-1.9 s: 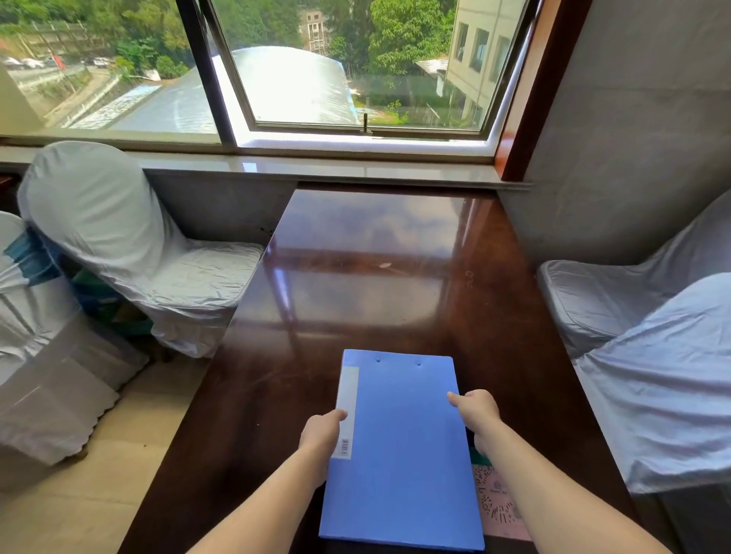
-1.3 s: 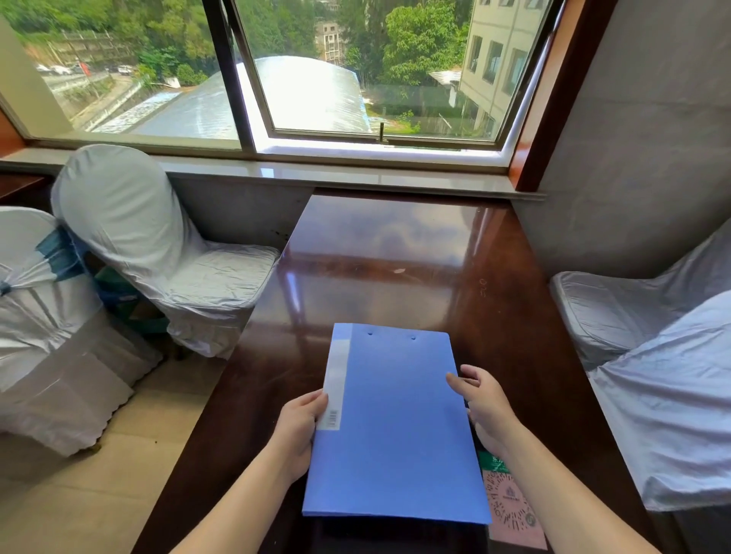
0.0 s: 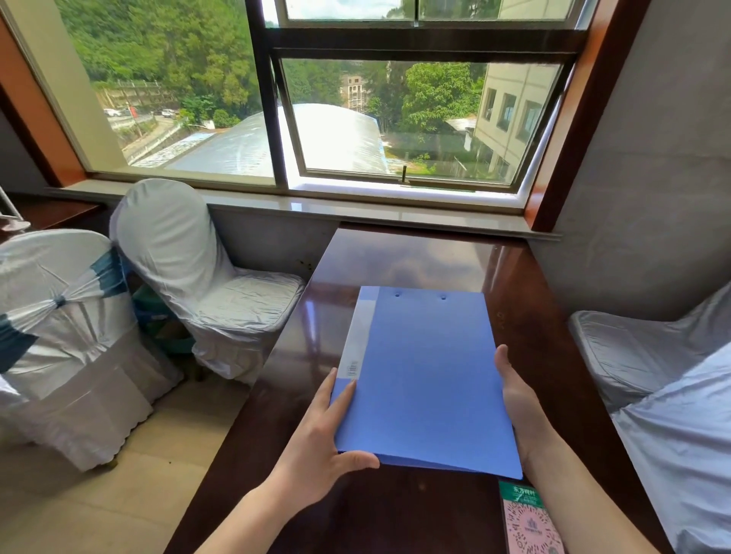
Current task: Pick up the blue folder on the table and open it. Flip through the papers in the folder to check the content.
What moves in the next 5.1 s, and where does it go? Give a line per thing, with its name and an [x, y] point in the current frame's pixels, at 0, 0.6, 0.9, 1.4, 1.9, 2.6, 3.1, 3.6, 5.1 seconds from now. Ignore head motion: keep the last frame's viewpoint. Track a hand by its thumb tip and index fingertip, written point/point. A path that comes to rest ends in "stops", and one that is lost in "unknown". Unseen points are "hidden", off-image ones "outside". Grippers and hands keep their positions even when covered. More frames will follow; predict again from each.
blue folder: [425, 377] [412, 366] [373, 356] [342, 357] [344, 359] [342, 349] [300, 333] [295, 331] [323, 335]
printed menu papers: hidden [417, 428] [401, 363] [362, 352] [366, 352] [361, 343] [332, 326] [331, 324] [354, 323]
left hand: [385, 458]/[355, 372] [328, 410]/[327, 368] [289, 386]/[318, 397] [322, 408]/[322, 383] [331, 423]/[330, 384] [332, 419]/[331, 384] [308, 406]/[309, 377] [310, 412]/[309, 378] [347, 415]/[345, 371]
right hand: [499, 348]/[448, 355] [458, 365]/[443, 358] [454, 377]/[451, 353] [464, 370]/[460, 345] [473, 366]/[470, 340] [478, 338]/[468, 321] [474, 394]/[472, 342] [469, 372]/[462, 350] [290, 354]/[281, 356]

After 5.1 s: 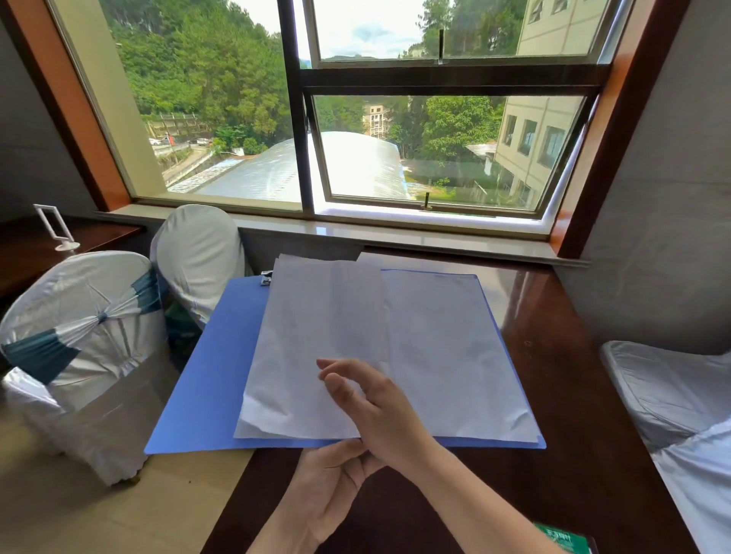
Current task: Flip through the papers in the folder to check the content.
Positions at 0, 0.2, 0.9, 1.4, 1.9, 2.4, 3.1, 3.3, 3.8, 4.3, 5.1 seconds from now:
blue folder: [354, 360] [351, 356] [347, 353] [343, 359] [341, 361] [335, 365] [344, 379] [356, 390] [355, 392] [347, 381] [365, 383]
printed menu papers: [386, 348] [378, 344] [382, 338] [376, 339] [375, 342] [371, 352] [370, 361] [386, 370] stops
left hand: [378, 441]/[374, 396] [363, 429]/[363, 386] [372, 411]/[365, 372] [372, 414]/[364, 376] [371, 421]/[361, 379] [368, 433]/[356, 385] [379, 440]/[368, 384] [374, 443]/[365, 384] [363, 423]/[357, 380] [354, 428]/[344, 376] [333, 419]/[324, 383]
right hand: [325, 378]/[316, 379] [385, 388]/[381, 358] [456, 418]/[478, 363] [428, 414]/[452, 357] [438, 391]/[450, 364] [469, 360]/[460, 332] [350, 365]/[341, 333] [350, 392]/[332, 372] [357, 415]/[337, 391] [450, 382]/[456, 350] [497, 366]/[491, 355]

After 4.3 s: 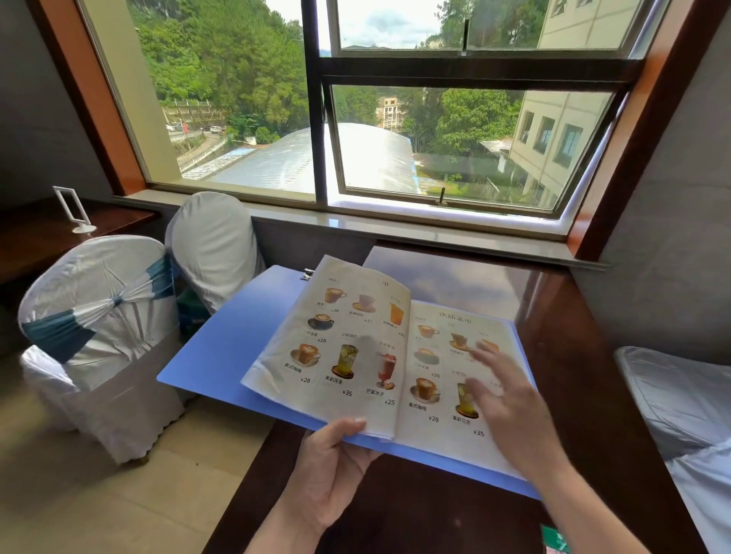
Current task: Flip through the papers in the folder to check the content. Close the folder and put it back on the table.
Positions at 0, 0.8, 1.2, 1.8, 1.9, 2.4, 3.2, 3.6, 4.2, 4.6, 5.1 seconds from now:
blue folder: [365, 377] [381, 379] [377, 375] [373, 367] [371, 366] [382, 375] [426, 391] [437, 393] [435, 405] [436, 429] [445, 448]
printed menu papers: [403, 368] [405, 369] [405, 371] [399, 369] [398, 368] [400, 380] [439, 392] hidden hidden hidden hidden
left hand: [373, 424]/[363, 371] [350, 414]/[340, 377] [348, 431]/[338, 390] [347, 430]/[338, 389] [346, 431]/[337, 391] [357, 446]/[354, 391] [372, 404]/[374, 401] [366, 406]/[369, 397] [380, 447]/[370, 411] [383, 465]/[368, 428] [401, 474]/[387, 444]
right hand: [470, 383]/[476, 351] [516, 368]/[511, 357] [519, 358]/[513, 351] [515, 373]/[508, 356] [516, 372]/[506, 354] [521, 376]/[504, 362] [512, 377]/[497, 363] [497, 378]/[486, 363] [493, 381]/[472, 379] [483, 439]/[475, 414] [492, 458]/[492, 450]

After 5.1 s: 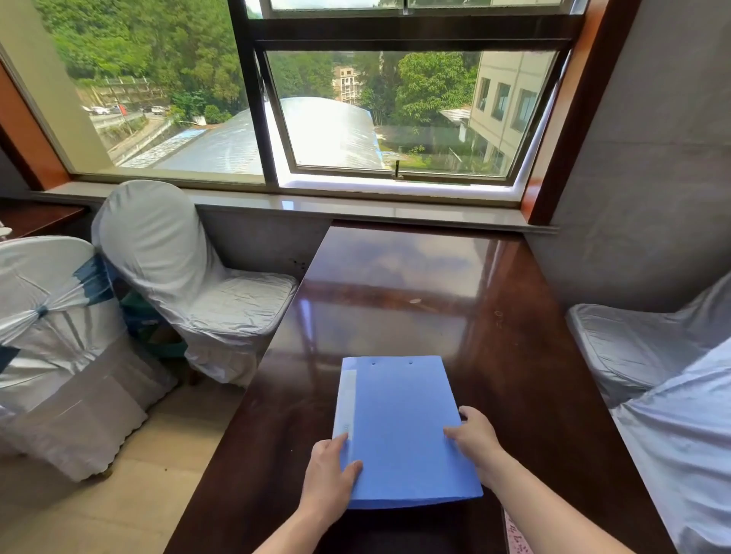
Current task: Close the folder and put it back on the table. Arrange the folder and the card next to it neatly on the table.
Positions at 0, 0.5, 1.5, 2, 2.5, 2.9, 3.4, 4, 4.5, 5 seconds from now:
blue folder: [403, 430] [402, 428] [402, 433] [413, 458] [422, 477] [424, 479] [424, 477] [432, 479] stops
pink and green card: [515, 535] [515, 535] [538, 542] [541, 548] [543, 552] [542, 550] [537, 548] [536, 550] [530, 550] [530, 550]
left hand: [359, 463]/[344, 433] [366, 462]/[363, 435] [387, 499]/[390, 455] [390, 527]/[400, 480] [399, 553]/[407, 500] outside/[408, 502] outside/[426, 495] outside/[433, 495] stops
right hand: [449, 434]/[449, 425] [482, 453]/[483, 432] [517, 535]/[521, 511] [517, 537]/[522, 513] [517, 539]/[523, 514] [525, 538]/[529, 520] [523, 548]/[529, 519] stops

